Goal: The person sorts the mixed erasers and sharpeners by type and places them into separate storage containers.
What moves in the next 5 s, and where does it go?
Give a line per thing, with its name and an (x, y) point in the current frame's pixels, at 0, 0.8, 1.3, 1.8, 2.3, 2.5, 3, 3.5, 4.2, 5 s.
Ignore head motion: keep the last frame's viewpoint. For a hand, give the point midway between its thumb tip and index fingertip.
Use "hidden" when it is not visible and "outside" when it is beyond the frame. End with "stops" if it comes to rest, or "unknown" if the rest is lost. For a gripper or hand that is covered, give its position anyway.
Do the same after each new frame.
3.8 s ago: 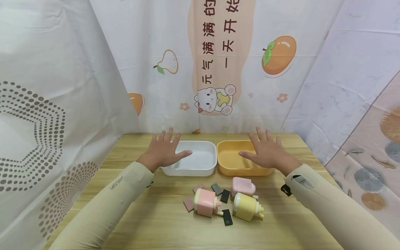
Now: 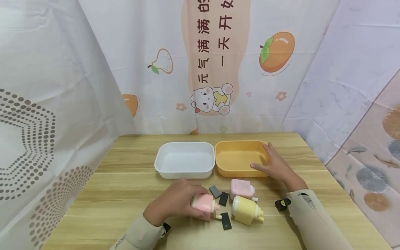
peach-pink pencil sharpener: (205, 206) (205, 201) (207, 192) (209, 182) (214, 172) (215, 170) (220, 161) (224, 154) (227, 149) (229, 147)
left hand: (207, 210) (206, 205) (208, 194) (211, 183) (216, 174) (217, 171) (222, 161) (225, 154) (231, 149) (231, 146)

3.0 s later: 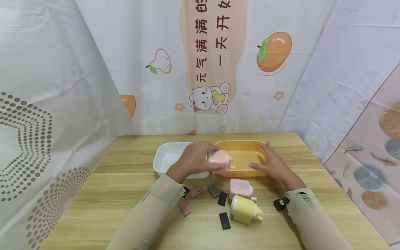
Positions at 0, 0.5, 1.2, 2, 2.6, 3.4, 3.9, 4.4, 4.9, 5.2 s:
peach-pink pencil sharpener: (218, 160) (222, 154) (226, 149) stops
left hand: (220, 161) (224, 154) (229, 149) (230, 146) (231, 146) (229, 147) (227, 148) stops

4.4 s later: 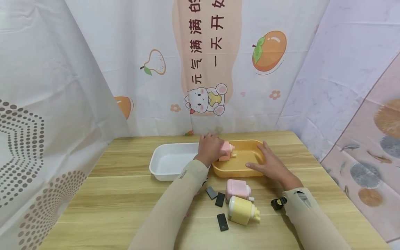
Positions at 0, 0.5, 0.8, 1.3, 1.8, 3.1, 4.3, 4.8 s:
left hand: (224, 150) (224, 151) (224, 150) (223, 149) (219, 148) (222, 158) (226, 177) (225, 181)

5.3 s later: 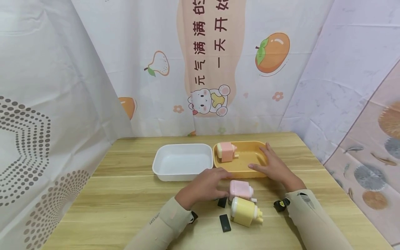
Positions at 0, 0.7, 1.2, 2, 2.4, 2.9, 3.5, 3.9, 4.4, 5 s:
pale pink pencil sharpener: (241, 190) (241, 190) (240, 189) (240, 189) (240, 189) (240, 190) (240, 189) (239, 188) (240, 185) (240, 180)
left hand: (231, 188) (235, 192) (236, 192) (237, 192) (236, 192) (237, 193) (236, 191) (235, 189) (236, 188) (236, 181)

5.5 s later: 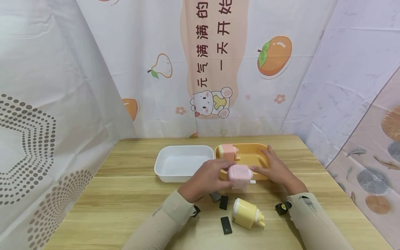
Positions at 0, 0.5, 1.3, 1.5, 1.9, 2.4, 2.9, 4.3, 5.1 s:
pale pink pencil sharpener: (240, 176) (238, 168) (235, 155) (234, 153) (232, 151) (231, 152) (231, 155) (228, 160) (228, 161)
left hand: (236, 176) (235, 168) (231, 156) (231, 153) (229, 152) (228, 153) (227, 155) (224, 159) (224, 160)

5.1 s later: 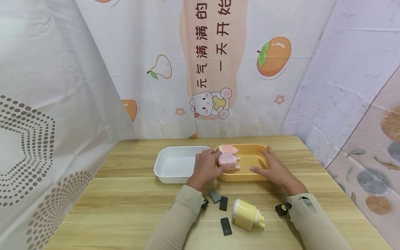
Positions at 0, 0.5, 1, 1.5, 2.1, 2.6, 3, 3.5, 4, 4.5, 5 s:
left hand: (224, 161) (225, 162) (223, 163) (221, 168) (220, 167) (221, 169) (225, 171) (235, 181) (241, 195) (243, 211) (242, 215)

